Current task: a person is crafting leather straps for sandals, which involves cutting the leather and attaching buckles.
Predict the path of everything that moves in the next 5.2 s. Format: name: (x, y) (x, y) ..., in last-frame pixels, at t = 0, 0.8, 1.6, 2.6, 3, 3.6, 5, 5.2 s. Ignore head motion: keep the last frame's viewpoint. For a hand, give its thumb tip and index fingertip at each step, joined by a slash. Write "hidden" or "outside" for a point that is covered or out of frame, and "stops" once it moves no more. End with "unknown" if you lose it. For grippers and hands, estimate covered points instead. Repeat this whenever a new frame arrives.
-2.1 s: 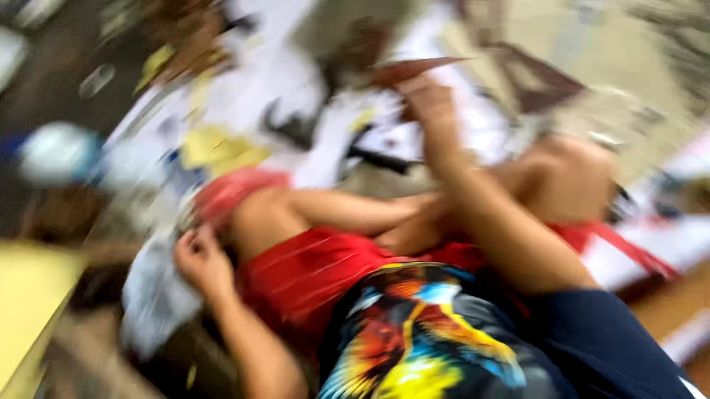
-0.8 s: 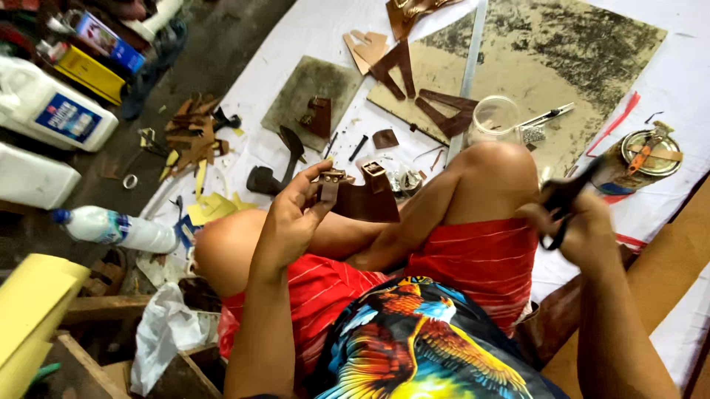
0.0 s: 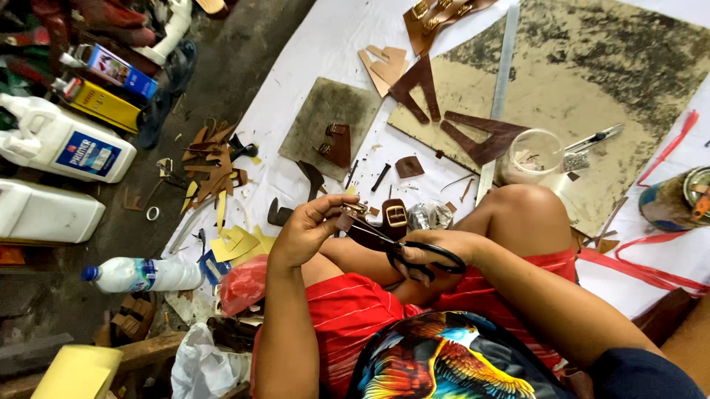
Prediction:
brown leather piece with two buckles: (372, 227) (369, 211) (379, 189) (371, 195) (358, 208) (357, 226) (366, 208) (369, 210)
black scissors: (408, 249) (398, 227) (393, 214) (394, 223) (399, 220) (393, 227) stops
left hand: (347, 222)/(354, 199) (349, 209)/(359, 189) (344, 186)/(349, 172) (341, 188)/(351, 175) (340, 202)/(337, 173) (346, 222)/(355, 196) (343, 209)/(345, 181) (348, 210)/(351, 181)
right hand: (392, 255)/(402, 279) (385, 241)/(407, 246) (389, 221)/(400, 249) (387, 241)/(407, 243) (390, 235)/(406, 249) (385, 234)/(408, 258) (386, 231)/(405, 257) (388, 224)/(403, 255)

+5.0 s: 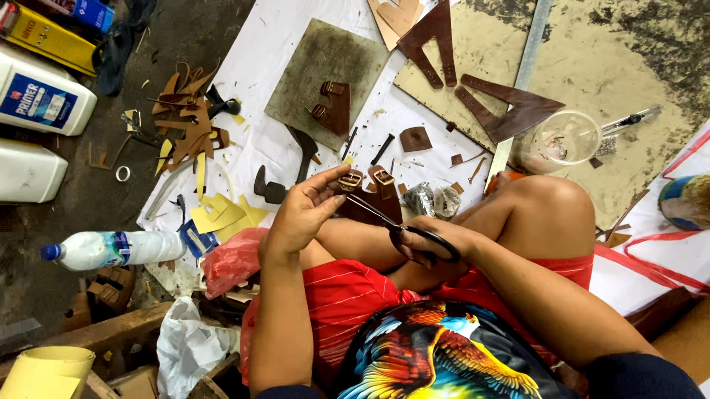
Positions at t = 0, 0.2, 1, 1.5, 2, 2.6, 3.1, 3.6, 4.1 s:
brown leather piece with two buckles: (371, 199) (374, 203) (368, 211) (362, 210) (375, 199) (358, 175) (372, 196) (335, 179) (338, 177)
black scissors: (404, 232) (405, 228) (406, 231) (409, 230) (446, 181) (440, 188) (430, 195) (408, 242) (410, 231)
left hand: (343, 200)/(347, 166) (350, 202)/(354, 167) (347, 205)/(358, 174) (342, 203)/(353, 172) (315, 176)/(363, 190) (368, 186)/(362, 177) (383, 202)/(388, 173) (351, 196)/(347, 175) (359, 203)/(350, 182)
right hand: (394, 233)/(412, 260) (397, 225)/(411, 258) (392, 236)/(415, 250) (394, 239)/(406, 237) (406, 199)/(419, 197) (408, 195)/(418, 184) (401, 209)/(402, 196) (402, 251)/(404, 267) (405, 237)/(408, 260)

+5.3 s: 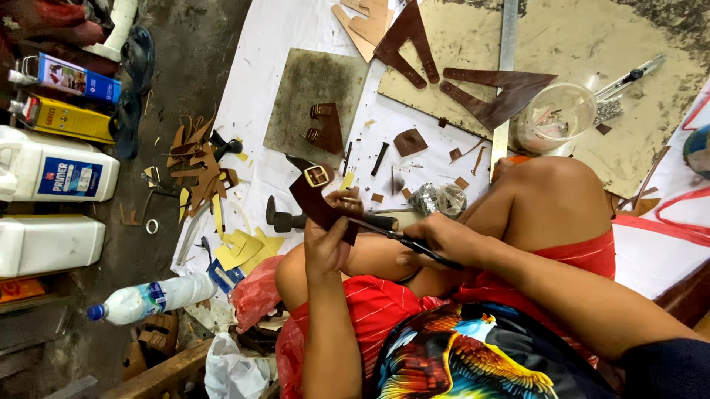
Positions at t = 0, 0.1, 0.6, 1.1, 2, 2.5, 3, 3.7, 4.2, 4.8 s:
brown leather piece with two buckles: (322, 204) (321, 202) (333, 199) (332, 201) (314, 199) (313, 198) (314, 199) (324, 176) (377, 143) (377, 143)
brown leather piece with two buckles: (325, 127) (325, 127) (325, 127) (325, 127) (325, 127) (325, 127) (325, 127) (325, 127) (327, 125) (343, 127)
black scissors: (408, 243) (407, 242) (404, 234) (403, 233) (409, 245) (409, 242) (405, 243) (418, 198) (423, 192) (417, 199)
left hand: (350, 219)/(340, 196) (352, 215)/(334, 200) (368, 210)/(344, 196) (370, 208)/(348, 198) (341, 219)/(340, 198) (341, 216)/(341, 199) (340, 216)/(340, 200) (338, 182)/(337, 166) (342, 142)/(313, 141) (338, 150)/(326, 121)
right hand: (401, 258)/(421, 252) (401, 263)/(417, 255) (395, 246)/(411, 269) (392, 244)/(416, 266) (403, 235)/(427, 272) (406, 232)/(427, 272) (397, 249)/(431, 267) (397, 206)/(415, 220) (406, 204)/(424, 217) (400, 209)/(419, 218)

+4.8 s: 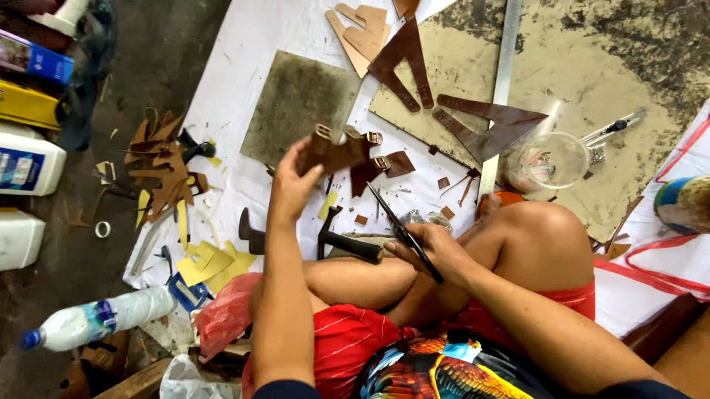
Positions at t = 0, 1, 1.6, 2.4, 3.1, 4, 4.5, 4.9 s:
brown leather piece with two buckles: (333, 152) (391, 279) (360, 256) (369, 267) (371, 265) (375, 232) stops
black scissors: (406, 235) (426, 233) (399, 300) (396, 292) (397, 287) (396, 284) (398, 283) (394, 277)
left hand: (326, 175)/(314, 142) (362, 281)/(377, 245) (329, 251)/(328, 231) (350, 263)/(348, 240) (337, 262)/(345, 244) (354, 250)/(340, 219) (355, 243)/(339, 216) (352, 243)/(340, 217)
right hand: (388, 245)/(407, 255) (397, 243)/(410, 231) (391, 315)/(404, 326) (387, 300)/(404, 314) (387, 299)/(412, 304) (388, 293)/(405, 316) (395, 277)/(409, 320) (381, 288)/(410, 308)

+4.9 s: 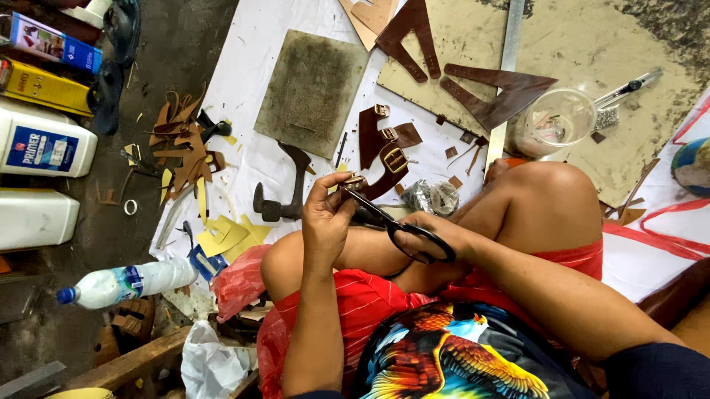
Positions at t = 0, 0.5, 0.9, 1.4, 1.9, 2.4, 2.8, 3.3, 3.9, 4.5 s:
brown leather piece with two buckles: (383, 178) (363, 203) (363, 212) (364, 214) (365, 216) (367, 219) (358, 220) (368, 213) (365, 194) (312, 183)
black scissors: (399, 227) (405, 231) (403, 238) (403, 238) (401, 238) (401, 239) (408, 251) (424, 190) (429, 182) (403, 235)
left hand: (360, 198)/(348, 173) (340, 205)/(337, 176) (338, 212)/(343, 191) (340, 216)/(345, 195) (342, 218)/(346, 199) (342, 221)/(348, 204) (340, 220)/(345, 198) (344, 193)/(320, 158) (387, 209)/(383, 176) (334, 196)/(333, 178)
right hand: (386, 236)/(415, 257) (399, 235)/(416, 261) (397, 233)/(422, 270) (395, 232)/(419, 265) (392, 233)/(414, 266) (395, 244)/(418, 259) (403, 270)/(414, 260) (391, 210)/(395, 210) (404, 193)/(404, 197) (395, 255)/(395, 260)

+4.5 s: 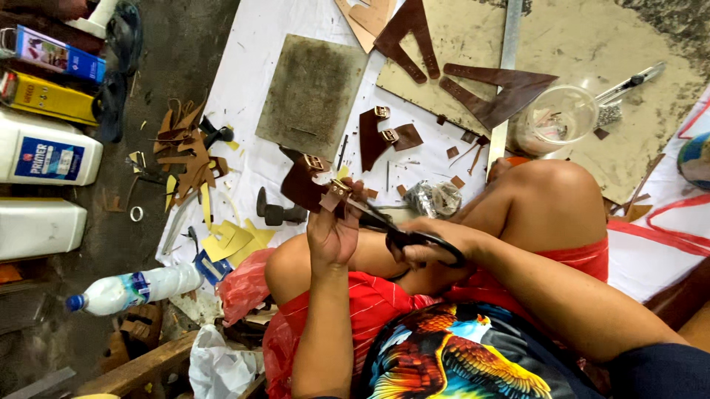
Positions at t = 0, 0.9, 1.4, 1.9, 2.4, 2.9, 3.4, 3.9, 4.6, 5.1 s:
brown leather piece with two buckles: (313, 186) (313, 191) (311, 191) (313, 196) (314, 197) (314, 201) (312, 197) (295, 188) stops
left hand: (335, 198)/(334, 181) (353, 200)/(347, 190) (348, 201)/(346, 193) (346, 198)/(346, 180) (349, 196)/(346, 185) (354, 195)/(347, 186) (355, 190)/(352, 176) (327, 192)/(330, 175) (330, 196)/(338, 185) (331, 194)/(338, 186)
right hand: (396, 256)/(397, 261) (391, 246)/(412, 251) (394, 247)/(419, 248) (392, 237)/(403, 261) (398, 228)/(410, 265) (388, 235)/(407, 254) (392, 244)/(412, 244) (393, 232)/(414, 264) (394, 228)/(416, 267) (392, 222)/(414, 268)

